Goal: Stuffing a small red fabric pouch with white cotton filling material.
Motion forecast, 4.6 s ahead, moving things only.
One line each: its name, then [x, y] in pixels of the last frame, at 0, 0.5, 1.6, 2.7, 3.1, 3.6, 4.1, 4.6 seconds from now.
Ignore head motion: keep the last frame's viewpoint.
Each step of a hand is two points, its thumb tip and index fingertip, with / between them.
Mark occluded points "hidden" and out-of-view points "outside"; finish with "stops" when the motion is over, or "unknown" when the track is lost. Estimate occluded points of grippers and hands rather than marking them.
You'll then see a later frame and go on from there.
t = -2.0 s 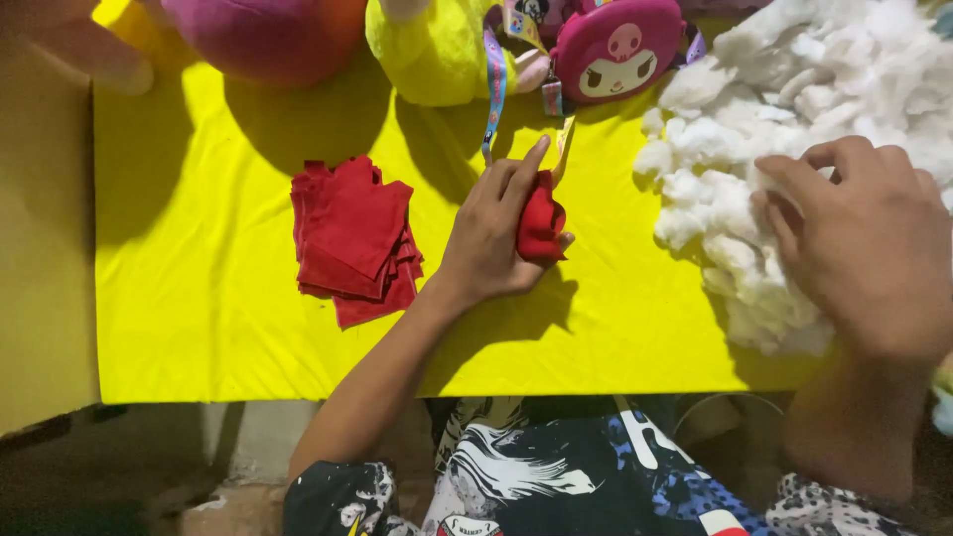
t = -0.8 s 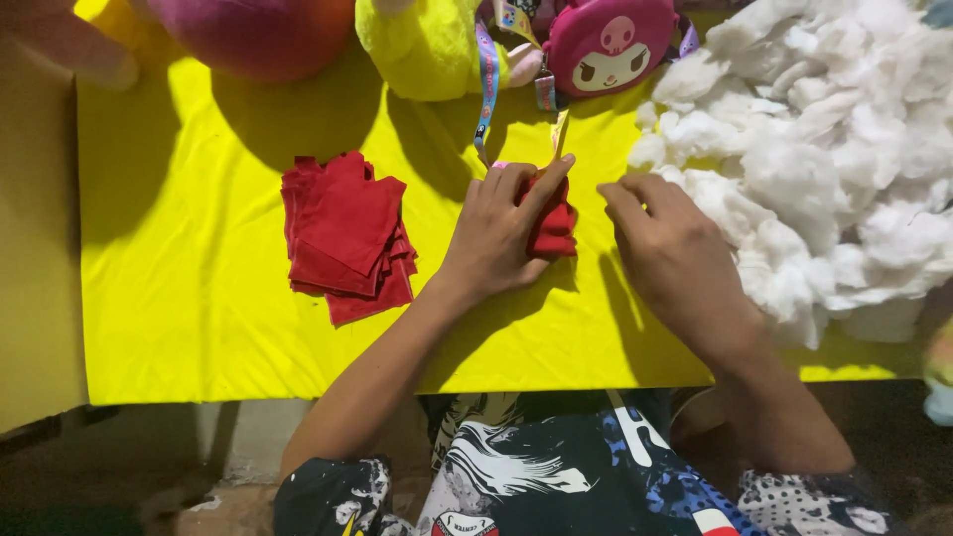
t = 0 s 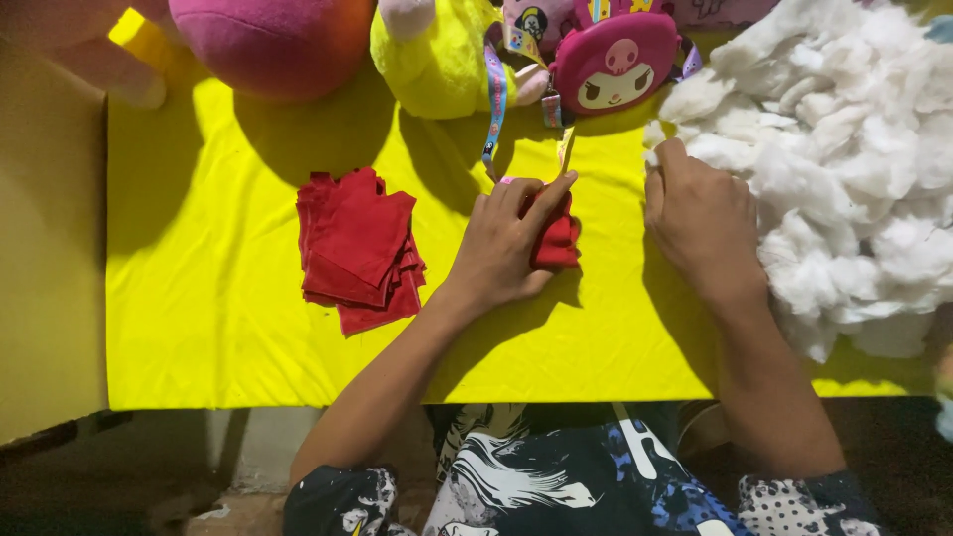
small red fabric pouch: [555, 235] [552, 233] [544, 228] [537, 223] [537, 222] [546, 228] stops
small white cotton tuft: [652, 156] [647, 167] [563, 230] hidden hidden hidden hidden hidden
left hand: [552, 264]/[572, 173] [552, 258]/[566, 171] [552, 248]/[554, 163] [544, 253]/[543, 159] [540, 245]/[540, 154] [539, 258]/[558, 163] [540, 259]/[556, 161] [548, 251]/[551, 158]
right hand: [658, 167]/[660, 168] [654, 170]/[652, 171] [571, 229]/[550, 218] [540, 246]/[545, 224] [548, 228]/[549, 203] [539, 262]/[536, 248] [539, 262]/[541, 250] [550, 250]/[556, 244]

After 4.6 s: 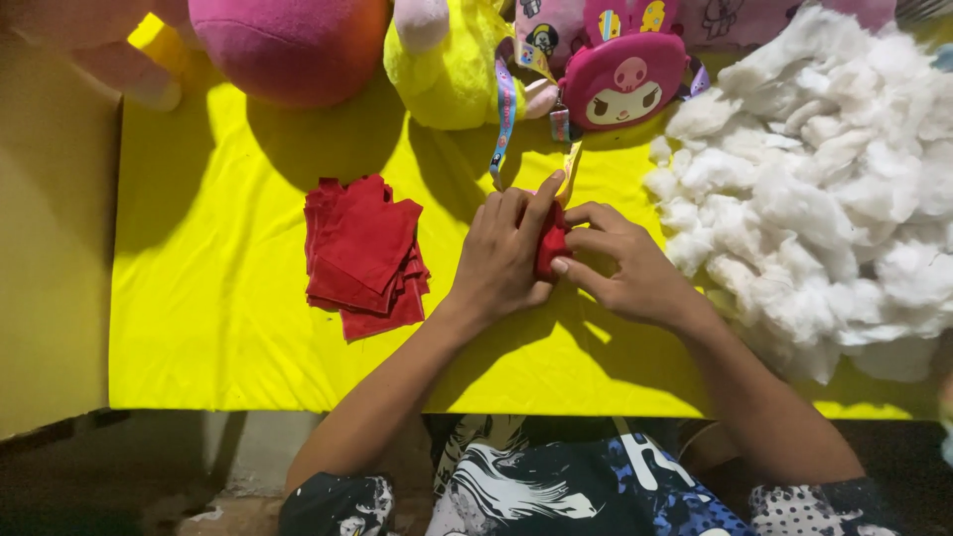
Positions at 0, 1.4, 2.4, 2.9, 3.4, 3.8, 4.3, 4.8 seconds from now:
small white cotton tuft: [660, 149] [579, 228] [559, 247] [569, 233] [570, 236] [567, 242] [571, 222] [565, 232]
right hand: [554, 263]/[560, 256] [583, 234]/[592, 228] [564, 251]/[564, 232] [575, 241]/[578, 224] [580, 242]/[585, 226] [578, 246]/[570, 239] [585, 231]/[585, 208] [578, 238]/[587, 213]

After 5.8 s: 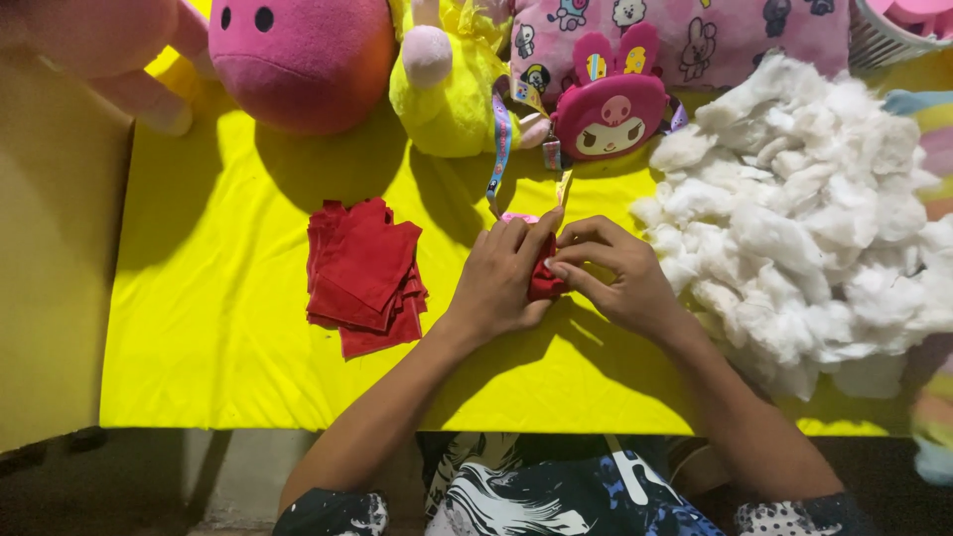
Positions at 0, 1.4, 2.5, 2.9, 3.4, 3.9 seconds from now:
left hand: [552, 291]/[559, 207] [550, 251]/[561, 243] [557, 259]/[568, 256] stops
right hand: [557, 265]/[554, 260] [563, 270]/[559, 256] [551, 296]/[565, 295] [548, 296]/[556, 271] [551, 299]/[569, 296] [553, 289]/[568, 288]

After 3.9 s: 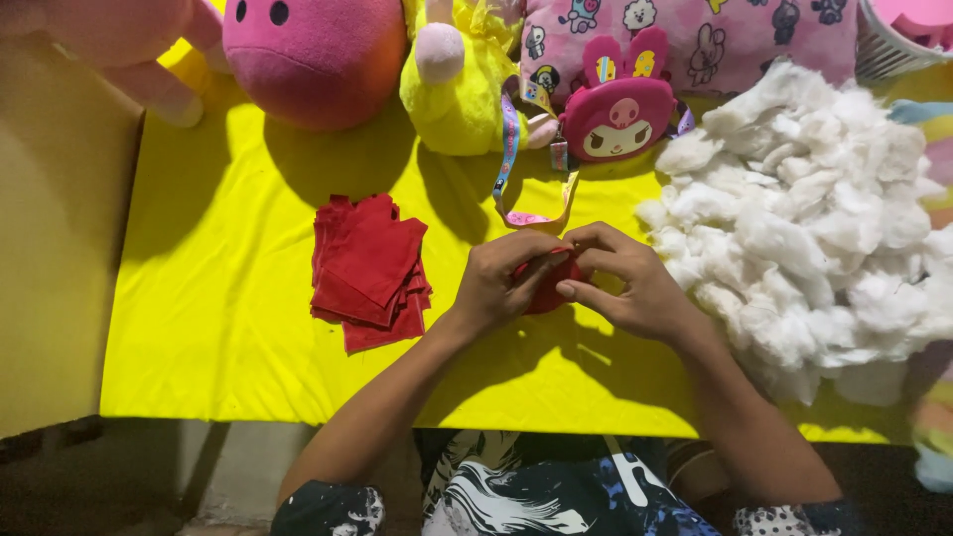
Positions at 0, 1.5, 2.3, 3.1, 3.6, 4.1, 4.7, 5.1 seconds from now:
small red fabric pouch: [549, 281] [555, 253] [561, 265] [562, 268] [556, 275] [545, 274] stops
small white cotton tuft: hidden [650, 208] hidden [628, 217] [585, 248] [559, 255] [493, 199] [542, 228]
small white cotton ball: hidden hidden hidden hidden hidden hidden [597, 251] [614, 267]
left hand: [561, 254]/[571, 253] [563, 286]/[566, 199] [559, 295]/[576, 206] [560, 297]/[579, 213] [586, 321]/[582, 228] [558, 254]/[560, 247] [484, 200]/[487, 194] [533, 231]/[537, 217]
right hand: [559, 286]/[574, 285] [567, 270]/[563, 262] [642, 218]/[641, 204] [633, 221]/[634, 212] [596, 253]/[592, 244] [569, 265]/[568, 262] [612, 250]/[610, 257] [658, 197]/[665, 169]

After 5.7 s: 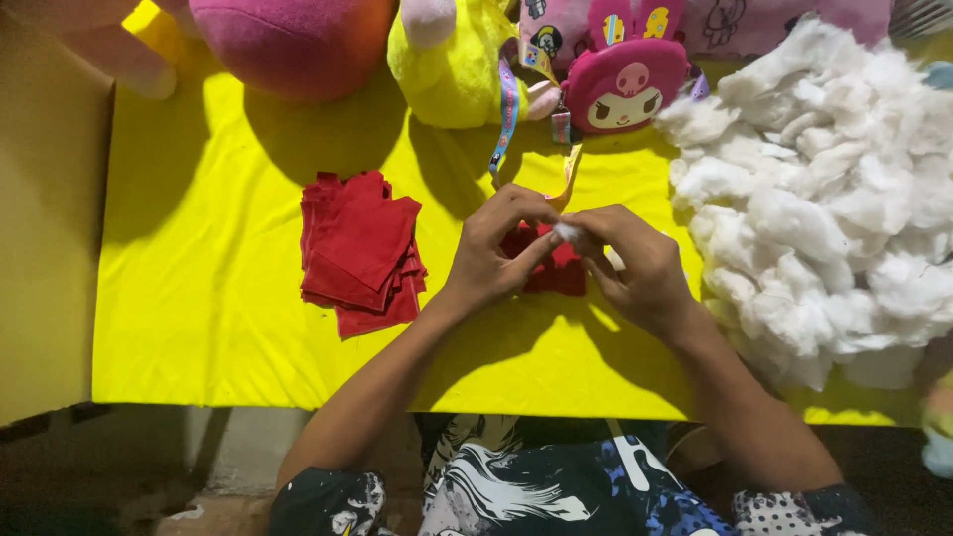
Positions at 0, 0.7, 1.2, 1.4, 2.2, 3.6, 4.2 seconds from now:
small red fabric pouch: [548, 261] [557, 244] [554, 242] [554, 242] [552, 241] [557, 239] [560, 244]
small white cotton tuft: [567, 232] [606, 211] [583, 234] [577, 233] hidden hidden hidden
left hand: [562, 232]/[561, 220] [569, 283]/[576, 191] [562, 277]/[570, 193] [561, 275]/[572, 191] [558, 268]/[566, 191] [565, 256]/[570, 205] [571, 243]/[571, 226]
right hand: [573, 242]/[564, 214] [605, 218]/[611, 211] [591, 236]/[583, 234] [588, 238]/[580, 227] [582, 242]/[562, 226] [570, 250]/[569, 225] [579, 239]/[575, 221]

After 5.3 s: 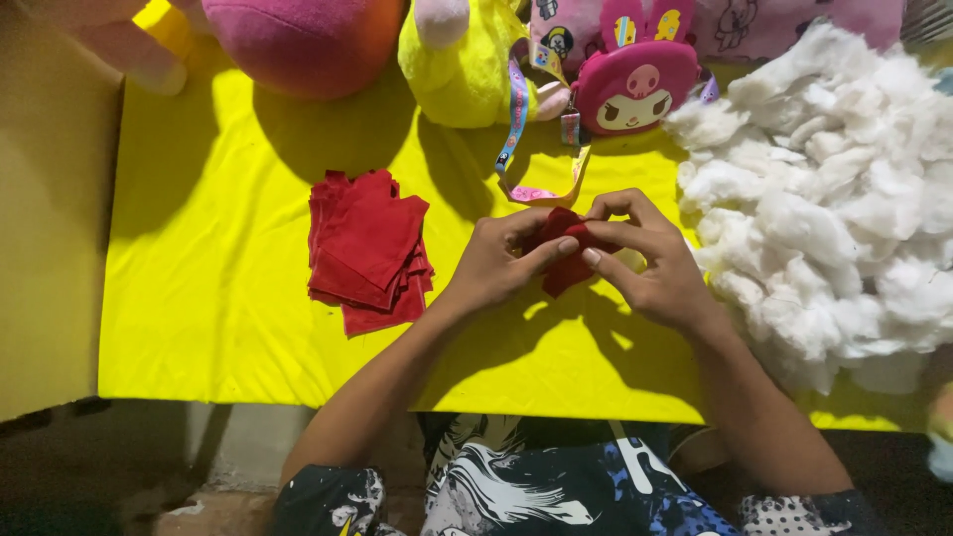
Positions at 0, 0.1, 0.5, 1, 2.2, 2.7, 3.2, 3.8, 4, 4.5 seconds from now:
small red fabric pouch: [563, 250] [564, 251] [566, 253] [563, 247] [564, 255] [561, 258] [558, 244] [567, 234] [570, 236] [592, 221]
left hand: [577, 245]/[579, 221] [578, 247]/[580, 223] [578, 248]/[580, 224] [577, 237]/[578, 217] [578, 241]/[577, 226] [578, 235]/[576, 224] [569, 226]/[568, 208] [575, 237]/[568, 220] [574, 237]/[568, 228] [575, 259]/[576, 223]
right hand: [587, 249]/[577, 228] [593, 246]/[578, 230] [588, 244]/[581, 232] [594, 234]/[597, 225] [595, 231]/[591, 221] [584, 237]/[589, 242] [594, 226]/[593, 230] [607, 225]/[609, 202] [600, 230]/[602, 218] [599, 231]/[611, 195]

